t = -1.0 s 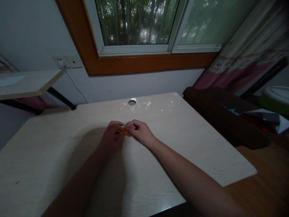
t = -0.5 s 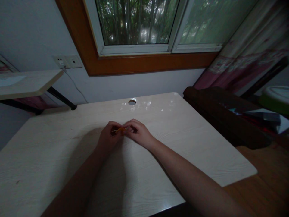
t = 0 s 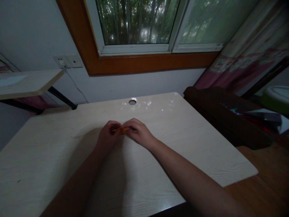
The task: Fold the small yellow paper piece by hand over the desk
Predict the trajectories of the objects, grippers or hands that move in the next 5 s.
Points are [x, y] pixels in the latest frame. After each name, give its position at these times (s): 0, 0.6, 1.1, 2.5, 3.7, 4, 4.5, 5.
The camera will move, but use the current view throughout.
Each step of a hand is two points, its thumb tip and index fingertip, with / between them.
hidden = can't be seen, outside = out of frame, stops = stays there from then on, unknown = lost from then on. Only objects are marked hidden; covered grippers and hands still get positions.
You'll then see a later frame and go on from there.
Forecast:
left hand: [122, 130]/[120, 125] [121, 129]/[121, 127] [125, 134]/[123, 127] [121, 129]/[123, 127] [123, 131]/[124, 127] [122, 131]/[123, 128] [121, 130]/[118, 121] [121, 129]/[117, 120]
right hand: [126, 133]/[123, 128] [128, 129]/[125, 128] [128, 129]/[126, 128] [128, 129]/[127, 127] [129, 128]/[125, 127] [128, 127]/[125, 127] [125, 131]/[128, 123] [126, 130]/[125, 129]

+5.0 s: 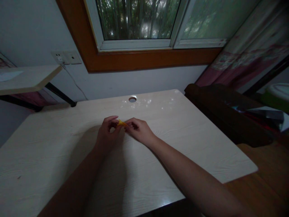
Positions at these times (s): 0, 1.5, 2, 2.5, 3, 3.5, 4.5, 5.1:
left hand: [121, 127]/[117, 117] [118, 123]/[119, 123] [122, 127]/[121, 124] [121, 128]/[122, 124] [123, 129]/[123, 123] [124, 128]/[123, 125] [122, 127]/[121, 126] [123, 127]/[123, 124]
right hand: [126, 127]/[125, 126] [127, 124]/[125, 125] [129, 122]/[126, 124] [125, 131]/[125, 122] [130, 128]/[127, 125] stops

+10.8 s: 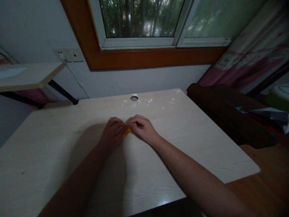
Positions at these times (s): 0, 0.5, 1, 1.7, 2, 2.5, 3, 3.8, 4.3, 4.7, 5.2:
small folded yellow paper: [127, 130] [127, 123] [128, 126] [128, 126] [128, 126] [129, 126] [128, 127] [127, 127] [124, 123] [126, 126] [127, 125]
left hand: [126, 127]/[126, 128] [127, 128]/[125, 120] [127, 128]/[127, 122] [126, 126]/[126, 124] [126, 126]/[127, 124] [124, 127]/[125, 125] [126, 127]/[126, 126] [126, 126]/[125, 126] [121, 123]/[121, 123] [124, 125]/[124, 125] [124, 125]/[124, 126]
right hand: [130, 125]/[129, 127] [131, 120]/[131, 122] [131, 121]/[130, 122] [129, 125]/[129, 125] [130, 125]/[129, 124] [129, 125]/[127, 124] [129, 126]/[127, 126] [130, 125]/[128, 126] [132, 120]/[129, 122] [129, 125]/[127, 122] [130, 122]/[130, 121]

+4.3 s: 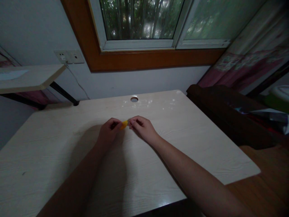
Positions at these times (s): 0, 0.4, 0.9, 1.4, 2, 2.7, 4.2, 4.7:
right hand: [132, 121]/[129, 123] [130, 126]/[127, 123] [130, 123]/[131, 122] [127, 128]/[131, 124] [128, 127]/[129, 125] [128, 128]/[129, 128] [128, 127]/[130, 125] [129, 126]/[130, 122]

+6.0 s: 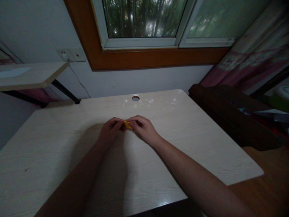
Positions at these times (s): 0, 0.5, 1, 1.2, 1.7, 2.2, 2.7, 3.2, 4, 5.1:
small folded yellow paper: [127, 125] [127, 125] [128, 122] [128, 122] [129, 126] [128, 128] [127, 130] [128, 131] [127, 124] [127, 125]
left hand: [123, 121]/[124, 124] [124, 122]/[124, 122] [122, 121]/[123, 120] [126, 122]/[125, 121] [125, 122]/[127, 124] [124, 123]/[126, 124] [125, 124]/[127, 126] [126, 125]/[127, 126] [125, 122]/[123, 116] [124, 123]/[126, 124]

